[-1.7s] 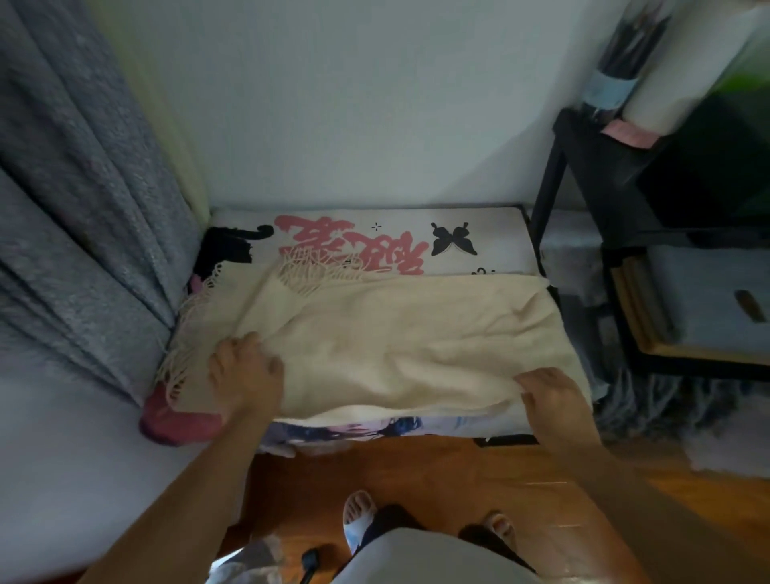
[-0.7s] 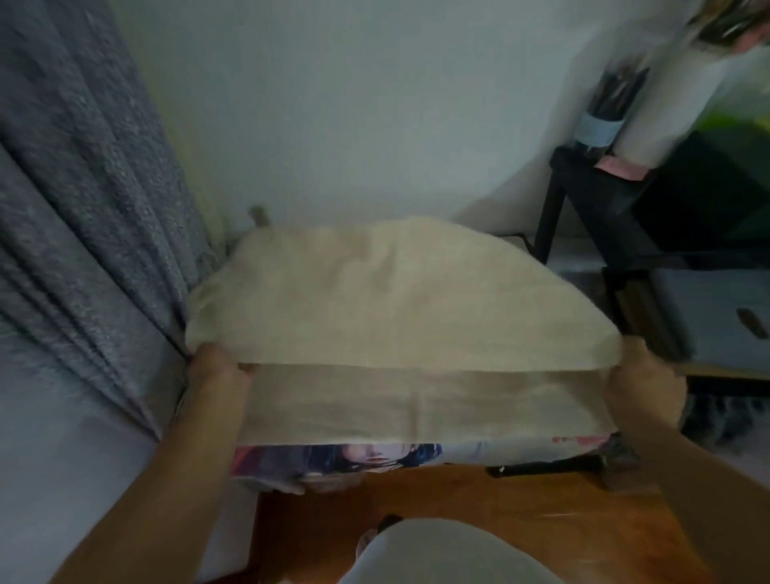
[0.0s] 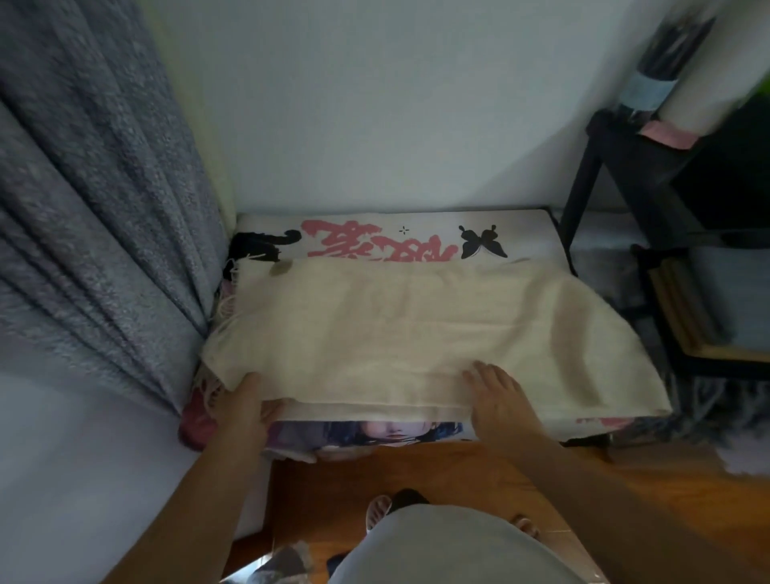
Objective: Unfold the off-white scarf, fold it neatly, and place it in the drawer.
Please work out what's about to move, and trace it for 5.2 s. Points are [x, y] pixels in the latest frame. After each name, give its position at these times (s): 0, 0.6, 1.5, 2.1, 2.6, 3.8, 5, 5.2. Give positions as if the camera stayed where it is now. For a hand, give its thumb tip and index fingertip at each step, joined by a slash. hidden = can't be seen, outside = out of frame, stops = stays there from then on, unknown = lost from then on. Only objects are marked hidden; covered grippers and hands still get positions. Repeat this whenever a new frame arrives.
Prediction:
off-white fringed scarf: [427, 337] [422, 342] [419, 351] [408, 347] [418, 344] [399, 348] [421, 351] [415, 349]
left hand: [260, 377]/[256, 374] [214, 401]/[223, 408] [199, 419]/[199, 422] [376, 401]/[375, 374] [421, 427]/[394, 369] [383, 420]/[402, 366] [378, 415]/[399, 366] [383, 400]/[401, 359]
right hand: [481, 405]/[466, 366] [494, 406]/[476, 389] [473, 420]/[457, 400] [513, 399]/[503, 366] [679, 375]/[673, 366] [521, 386]/[513, 383] [603, 323]/[585, 301] [609, 326]/[590, 291]

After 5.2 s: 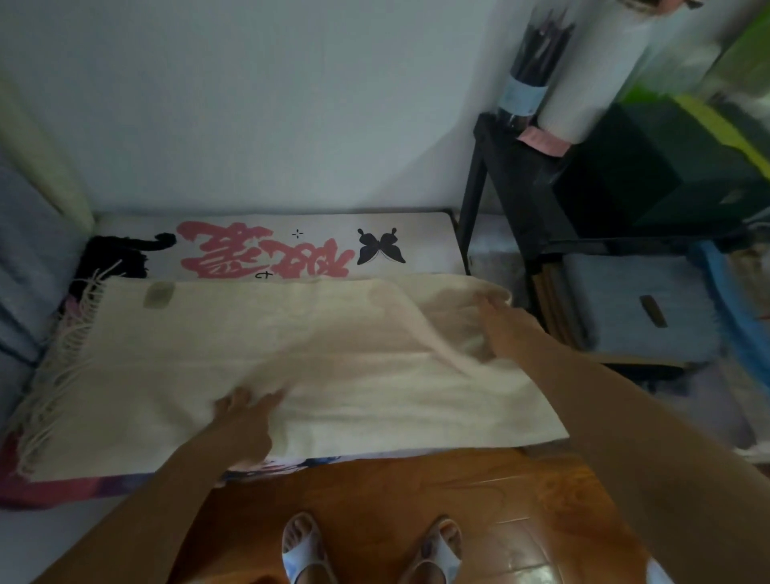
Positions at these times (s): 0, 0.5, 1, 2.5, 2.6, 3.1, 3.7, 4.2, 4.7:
off-white fringed scarf: [295, 368] [307, 369] [304, 368] [320, 363] [313, 367] [301, 370] [294, 368] [287, 362] [294, 360]
left hand: [252, 430]/[281, 380] [261, 426]/[279, 387] [259, 421]/[280, 389] [224, 292]/[224, 276] [178, 294]/[174, 277] [129, 283]/[129, 280] [144, 287]/[134, 293] [152, 292]/[153, 263] [286, 364]/[279, 335]
right hand: [496, 334]/[480, 298] [446, 347]/[427, 302] [461, 307]/[455, 276] [383, 298]/[380, 277] [311, 321]/[313, 303] [290, 337]/[297, 314] [289, 335]/[296, 310] [283, 331]/[294, 303] [521, 387]/[529, 376]

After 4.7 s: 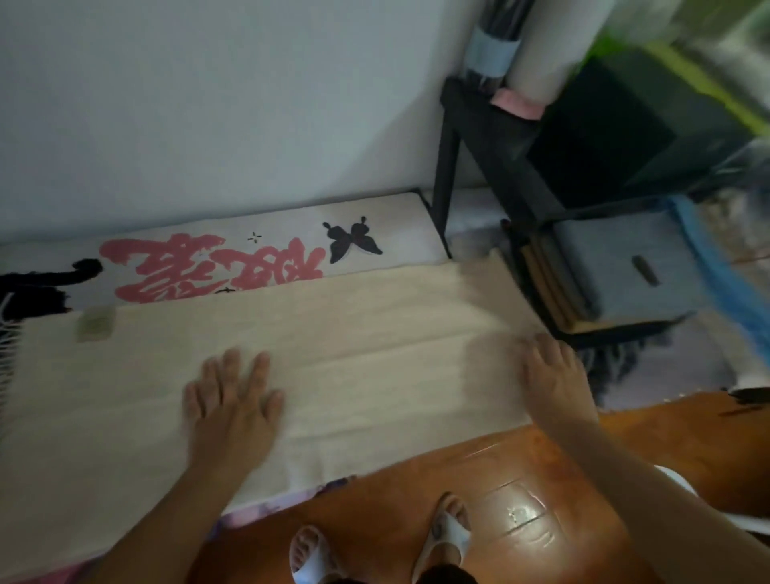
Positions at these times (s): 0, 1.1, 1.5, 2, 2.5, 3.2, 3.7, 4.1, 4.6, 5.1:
off-white fringed scarf: [283, 385] [199, 416] [202, 413] [352, 386] [344, 385] [343, 387] [337, 394] [338, 389] [319, 385] [319, 404]
left hand: [274, 393]/[258, 359] [194, 463]/[186, 399] [152, 479]/[142, 443] [227, 495]/[199, 453] [275, 501]/[275, 448] [212, 512]/[196, 535] [187, 572]/[198, 581] [252, 477]/[253, 443] [273, 348]/[281, 338] [217, 414]/[212, 405]
right hand: [533, 369]/[536, 355] [385, 405]/[386, 381] [370, 396]/[374, 389] [382, 391]/[380, 352] [325, 452]/[322, 395] [359, 434]/[362, 388] [352, 436]/[350, 393] [352, 422]/[347, 385] [350, 432]/[341, 394] [445, 400]/[445, 359]

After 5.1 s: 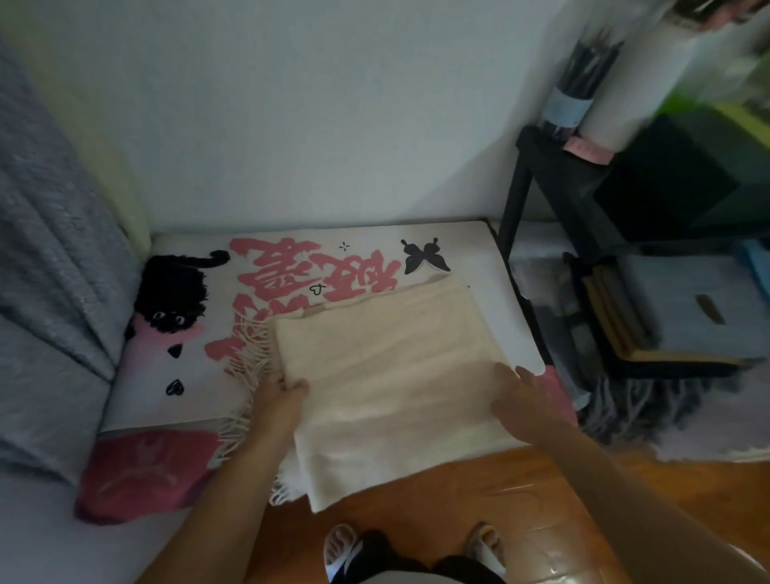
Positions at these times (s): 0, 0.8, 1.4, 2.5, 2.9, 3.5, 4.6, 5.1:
left hand: [306, 379]/[301, 373] [289, 357]/[267, 339] [342, 382]/[317, 348] [298, 458]/[280, 455] [389, 396]/[378, 364] [332, 332]/[318, 306] [307, 432]/[267, 439] [347, 298]/[345, 274]
right hand: [494, 399]/[497, 365] [490, 383]/[487, 346] [459, 313]/[461, 301] [527, 435]/[515, 411] [401, 366]/[393, 336] [414, 308]/[422, 286] [397, 302]/[407, 273] [420, 299]/[427, 286]

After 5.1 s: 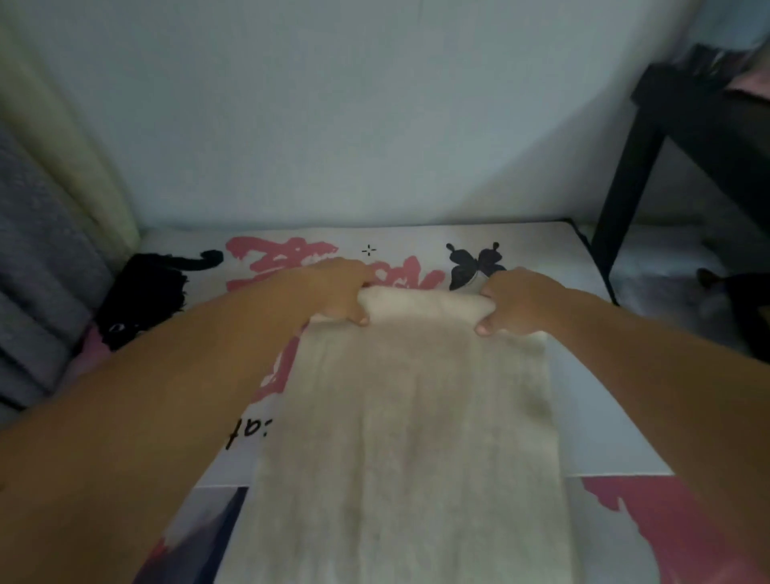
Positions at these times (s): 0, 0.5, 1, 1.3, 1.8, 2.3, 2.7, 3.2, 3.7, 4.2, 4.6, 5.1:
off-white fringed scarf: [407, 440] [406, 365] [402, 434] [409, 442] [414, 437] [410, 441] [416, 435] [427, 431] [406, 441] [327, 419] [330, 436] [321, 438]
left hand: [367, 320]/[369, 288] [290, 215]/[301, 210] [275, 496]/[291, 483] [334, 510]/[329, 497] [403, 403]/[377, 351] [365, 404]/[352, 360] [357, 392]/[361, 336] [420, 464]/[408, 389] [435, 477]/[413, 385] [290, 338]/[282, 347] [266, 351]/[246, 347] [278, 396]/[268, 325]
right hand: [475, 329]/[486, 311] [498, 208]/[484, 199] [544, 491]/[509, 464] [529, 534]/[504, 499] [457, 372]/[469, 332] [428, 394]/[430, 340] [467, 385]/[456, 337] [491, 382]/[551, 334] [447, 433]/[441, 388] [251, 453]/[301, 382] [321, 363]/[332, 323] [329, 352]/[350, 318]

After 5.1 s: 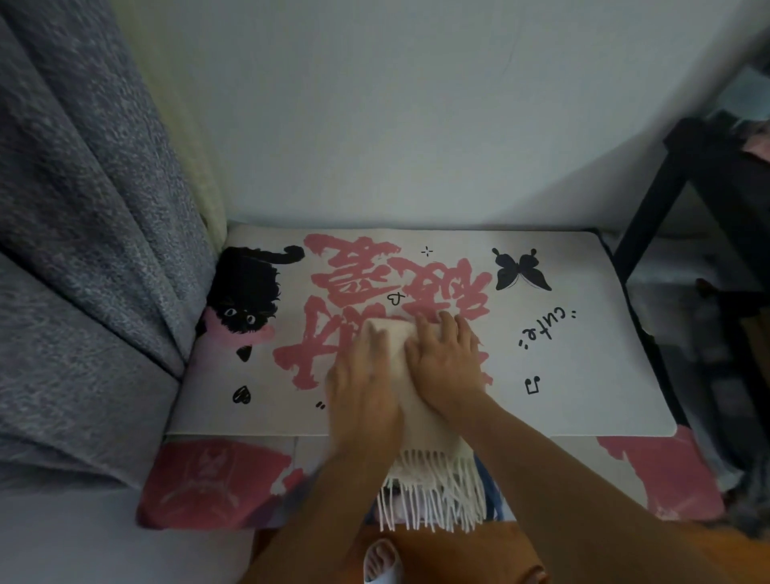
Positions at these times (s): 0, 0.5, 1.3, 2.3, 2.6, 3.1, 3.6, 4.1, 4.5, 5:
off-white fringed scarf: [415, 403] [409, 399] [448, 412] outside outside outside outside outside outside outside
left hand: [390, 374]/[382, 322] [408, 356]/[393, 315] [426, 415]/[400, 402] [769, 550]/[646, 398] outside outside outside outside outside outside
right hand: [412, 341]/[423, 312] [414, 424]/[467, 391] [497, 459]/[525, 421] outside outside outside outside outside outside outside

